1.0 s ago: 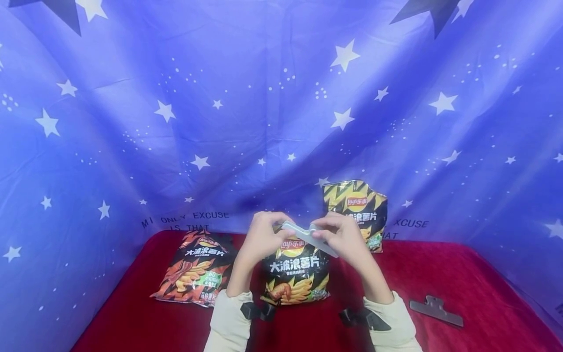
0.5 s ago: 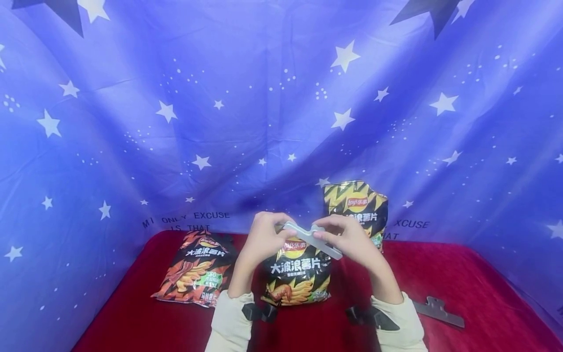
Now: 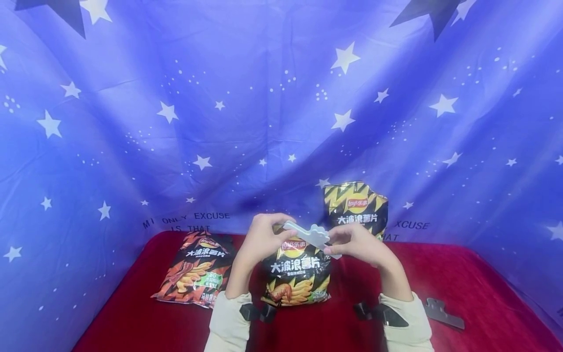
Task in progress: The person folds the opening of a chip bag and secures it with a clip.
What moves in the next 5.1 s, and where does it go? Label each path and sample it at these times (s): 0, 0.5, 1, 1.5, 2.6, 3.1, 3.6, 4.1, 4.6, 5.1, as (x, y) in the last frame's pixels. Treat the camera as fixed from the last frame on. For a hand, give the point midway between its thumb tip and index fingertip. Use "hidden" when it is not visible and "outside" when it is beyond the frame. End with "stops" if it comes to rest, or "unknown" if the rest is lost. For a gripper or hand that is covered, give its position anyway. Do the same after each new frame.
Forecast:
yellow and black chip bag: (296, 269) (297, 266) (294, 261) (294, 261) (276, 244) (262, 258) (259, 266) stops
white bag clip: (311, 237) (313, 235) (311, 233) (312, 232) (297, 218) (284, 229) (278, 235) (275, 234) stops
left hand: (304, 230) (283, 221) (270, 240) (271, 240) (260, 218) (249, 227) (247, 236) (244, 236) (243, 242) (241, 242)
right hand: (331, 248) (332, 247) (332, 245) (334, 246) (320, 232) (307, 242) (300, 244) (296, 243) (295, 240) (295, 245)

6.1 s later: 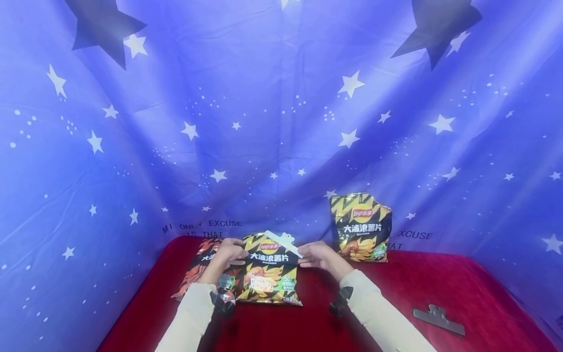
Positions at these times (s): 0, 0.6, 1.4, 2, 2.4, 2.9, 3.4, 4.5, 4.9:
left hand: (252, 251) (251, 253) (251, 255) (271, 220) (291, 200) (322, 214) (342, 230) (349, 238) (350, 234)
right hand: (305, 253) (305, 255) (307, 256) (326, 220) (375, 187) (418, 198) (411, 224) (397, 230) (400, 230)

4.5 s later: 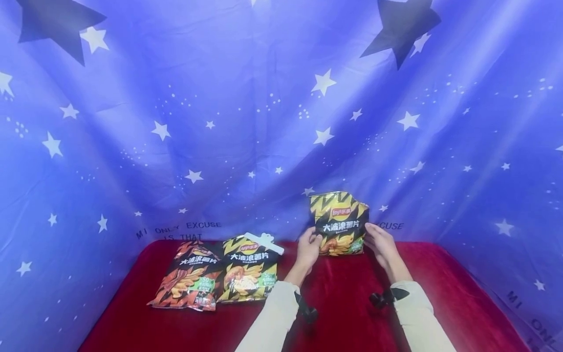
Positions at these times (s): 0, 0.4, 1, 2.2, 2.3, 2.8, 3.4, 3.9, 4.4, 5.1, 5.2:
yellow and black chip bag: (340, 225) (340, 221) (330, 215) (315, 249) (315, 248) (313, 252) (313, 253) stops
left hand: (327, 233) (328, 229) (314, 222) (291, 258) (292, 258) (290, 259) (294, 252) (292, 253) (294, 249) (318, 222) (322, 223)
right hand: (372, 223) (374, 223) (367, 214) (353, 248) (354, 249) (351, 255) (350, 252) (350, 252) (345, 239) (340, 239) (340, 239)

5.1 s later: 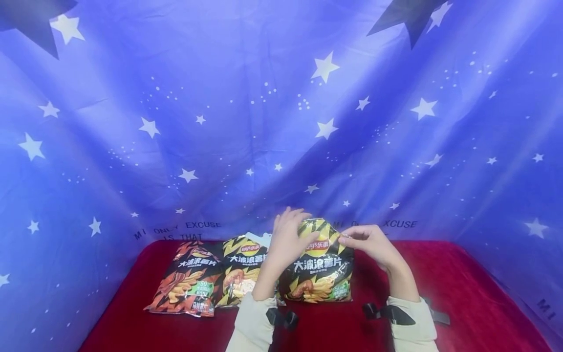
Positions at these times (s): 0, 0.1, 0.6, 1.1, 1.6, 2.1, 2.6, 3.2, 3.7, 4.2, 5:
left hand: (322, 224) (326, 225) (329, 226) (329, 226) (328, 227) (326, 228) (323, 231) (328, 235) (327, 234) (323, 236) (318, 237)
right hand: (347, 241) (346, 242) (343, 241) (344, 241) (345, 242) (349, 244) (351, 247) (350, 253) (349, 251) (345, 249) (341, 250)

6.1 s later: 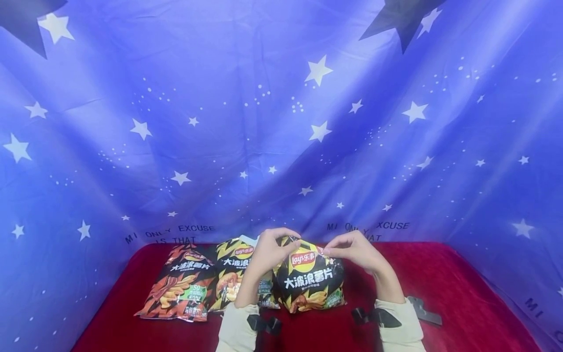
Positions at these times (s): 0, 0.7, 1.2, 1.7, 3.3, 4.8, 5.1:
black bag clip: (425, 313) (425, 313) (425, 313) (425, 313) (425, 313) (412, 313) (404, 306)
right hand: (332, 253) (332, 254) (334, 248) (353, 239) unknown

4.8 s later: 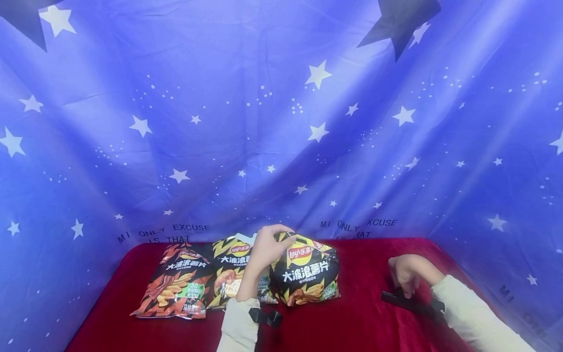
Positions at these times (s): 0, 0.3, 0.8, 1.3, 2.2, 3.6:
black bag clip: (404, 300) (397, 294) (367, 253) (345, 229) (334, 219) (333, 225)
right hand: (415, 296) (407, 287) (375, 249) (355, 223) (347, 214) (346, 219)

